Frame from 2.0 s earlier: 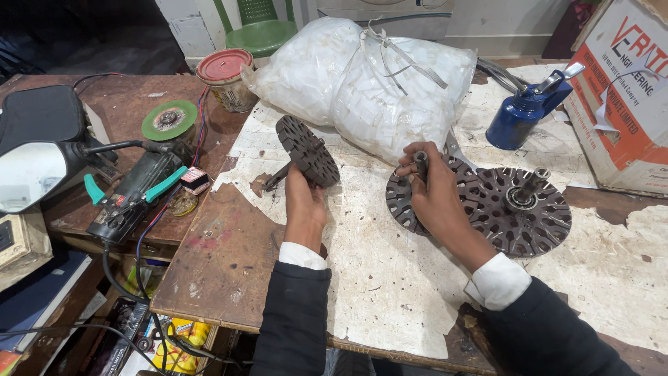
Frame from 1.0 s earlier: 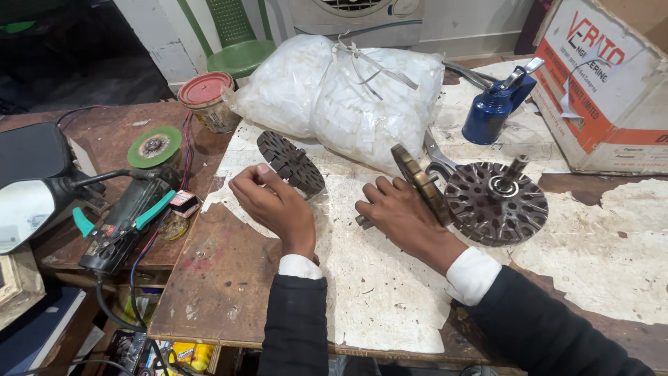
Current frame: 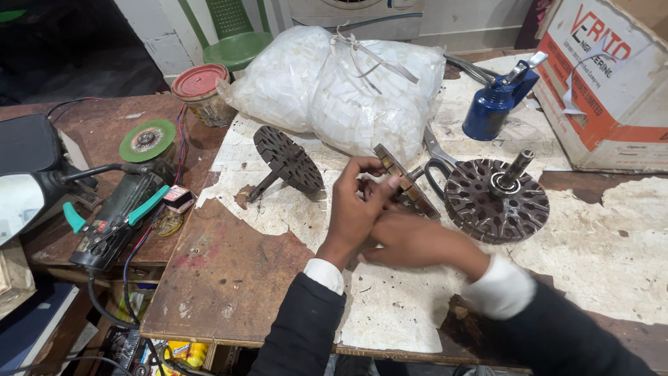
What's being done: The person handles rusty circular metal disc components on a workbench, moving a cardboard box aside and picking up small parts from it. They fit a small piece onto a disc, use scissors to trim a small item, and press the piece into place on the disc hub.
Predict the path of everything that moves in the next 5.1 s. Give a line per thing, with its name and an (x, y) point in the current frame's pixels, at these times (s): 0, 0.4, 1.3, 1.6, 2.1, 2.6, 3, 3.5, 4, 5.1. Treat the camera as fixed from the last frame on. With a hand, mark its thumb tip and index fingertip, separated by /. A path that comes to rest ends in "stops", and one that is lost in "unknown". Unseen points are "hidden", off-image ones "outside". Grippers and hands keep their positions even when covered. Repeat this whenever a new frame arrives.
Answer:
slotted metal disc with yellowish rim: (405, 182) (399, 179) (396, 169) (381, 171) (379, 171) (375, 171) (373, 173) (364, 175) stops
thick slotted metal disc with bearing: (497, 200) (497, 200) (497, 200) (499, 198) (512, 195) (512, 196) (512, 196) (523, 202) (522, 204) (499, 174)
left hand: (400, 181)/(381, 165) (377, 159)/(370, 147) (374, 146)/(374, 136) (356, 143)/(360, 135) (352, 136)/(347, 140) (339, 132)/(339, 146) (377, 140)/(371, 127) (527, 178)/(514, 166) (536, 162)/(500, 160) (434, 125)/(464, 147)
right hand: (368, 259)/(367, 241) (394, 159)/(386, 135) (498, 180)/(481, 169) (512, 126)/(507, 144) (531, 113)/(525, 130) (503, 121)/(503, 131) (505, 111)/(508, 117) (533, 85)/(505, 111) (562, 160)/(571, 190) (526, 114)/(535, 150)

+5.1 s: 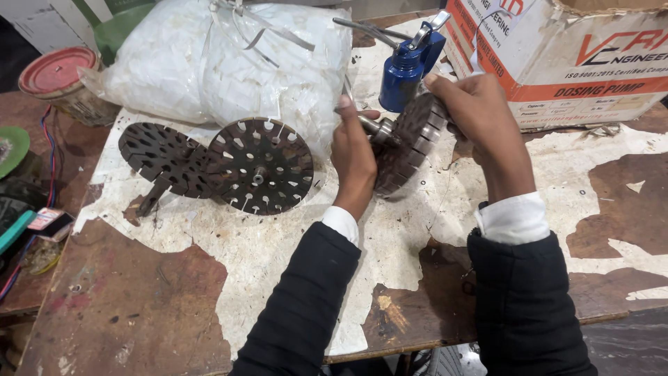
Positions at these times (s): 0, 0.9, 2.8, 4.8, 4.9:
thick slotted metal disc with bearing: (410, 145) (408, 146) (424, 143) (414, 141) (415, 140)
left hand: (343, 100)/(380, 120) (329, 99)/(342, 95) (384, 144)/(406, 105) (376, 133)/(380, 113) (376, 134)/(383, 109)
right hand: (431, 80)/(444, 116) (477, 67)/(439, 108) (571, 16)/(574, 8) outside (469, 71)/(489, 29)

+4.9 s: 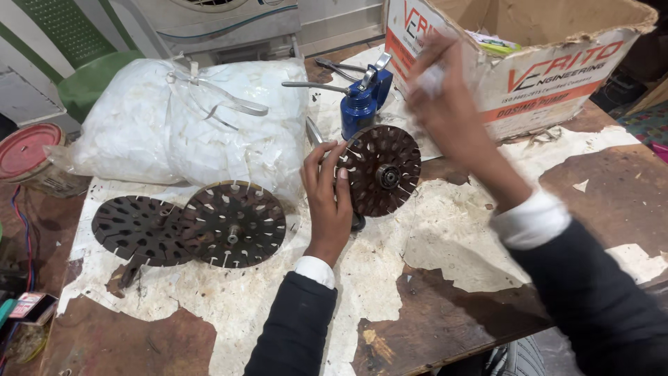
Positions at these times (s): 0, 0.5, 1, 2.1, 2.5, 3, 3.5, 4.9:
thick slotted metal disc with bearing: (379, 171) (378, 172) (378, 172) (397, 175) (397, 176) (398, 176) (399, 176) (383, 168)
small white insulation paper strip: (430, 79) (362, 160) (358, 166) (400, 142) (401, 141) (402, 140) (403, 141) hidden
left hand: (343, 170)/(346, 146) (351, 168)/(350, 170) (343, 163)/(346, 171) (380, 176)/(372, 148) (381, 178)/(374, 148) (382, 179)/(377, 149) (382, 178)/(377, 149) (366, 125)/(351, 131)
right hand: (418, 101)/(428, 64) (361, 162)/(362, 160) (358, 179)/(352, 166) (417, 150)/(403, 139) (414, 144)/(402, 132) (415, 145)/(405, 130) (415, 143)/(406, 129) (488, 80)/(490, 78)

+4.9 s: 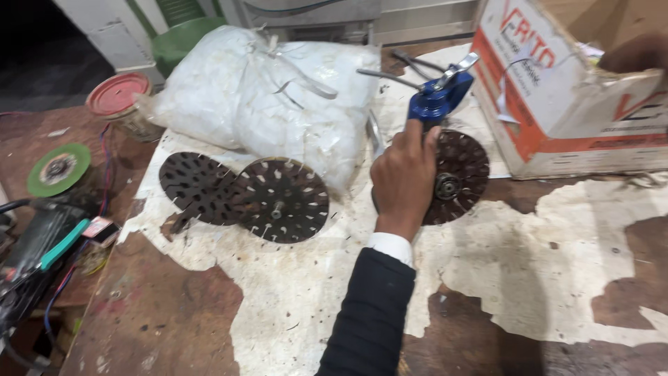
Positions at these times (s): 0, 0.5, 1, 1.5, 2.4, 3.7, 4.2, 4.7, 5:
small white insulation paper square: hidden hidden hidden outside (431, 125) (433, 133) stops
left hand: (436, 128)/(416, 132) (438, 132)/(424, 145) (435, 129)/(423, 144) (433, 129)/(420, 145) (423, 123)/(424, 120) (420, 128)/(425, 124) (418, 126)/(422, 124) stops
right hand: (588, 101)/(591, 100) (579, 100)/(583, 99) (555, 72)/(556, 73) outside (443, 123)/(439, 113) (448, 134)/(437, 127) (444, 131)/(436, 126) stops

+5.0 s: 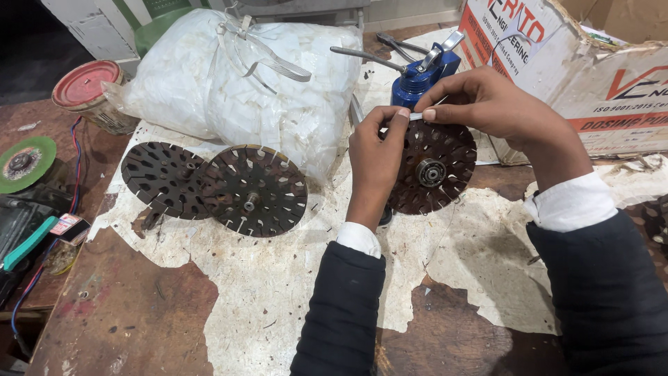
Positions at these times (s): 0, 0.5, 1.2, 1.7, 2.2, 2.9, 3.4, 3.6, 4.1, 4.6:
small white insulation paper square: (415, 116) (419, 114) (416, 113) (417, 110) (416, 114) (415, 90) (397, 87) (401, 88) (398, 90) (410, 97)
left hand: (404, 112)/(404, 113) (406, 109)/(405, 111) (403, 108)/(405, 110) (397, 109)/(408, 110) (399, 108)/(407, 106) (385, 89)/(401, 89) (386, 91)/(386, 83) (391, 89)/(392, 79) (391, 94)/(386, 87) (400, 94)/(401, 89)
right hand: (428, 116)/(417, 111) (429, 114)/(421, 111) (429, 113)/(423, 109) (429, 109)/(424, 107) (430, 115)/(422, 109) (425, 80)/(419, 72) (414, 93)/(409, 74) (413, 91)/(410, 86) (414, 89)/(407, 75) (421, 93)/(415, 89)

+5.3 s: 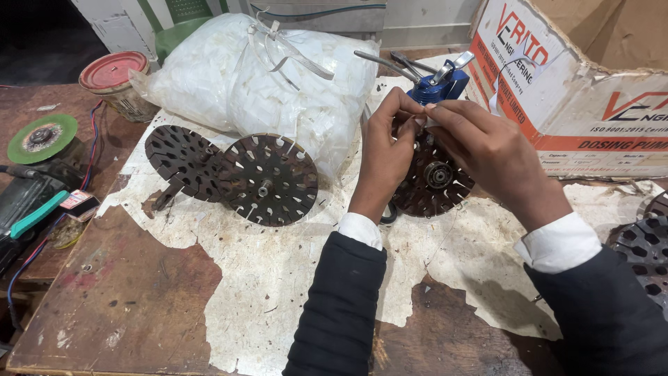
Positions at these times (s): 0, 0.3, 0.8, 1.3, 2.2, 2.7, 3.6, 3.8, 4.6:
small white insulation paper square: (425, 120) (423, 125) (425, 130) (430, 138) (438, 141) (435, 139) (434, 141) (430, 142) (427, 141)
left hand: (419, 117)/(419, 115) (422, 116)/(420, 118) (418, 125)/(421, 121) (414, 118)/(414, 107) (422, 124)/(424, 129) (419, 125)/(421, 128) (441, 149)/(416, 134) (436, 148)/(412, 137) (435, 146)/(412, 137)
right hand: (431, 134)/(431, 107) (436, 141)/(434, 114) (435, 143)/(434, 120) (435, 143)/(437, 134) (443, 137)/(446, 142) (439, 136)/(444, 137) (425, 183)/(427, 120) stops

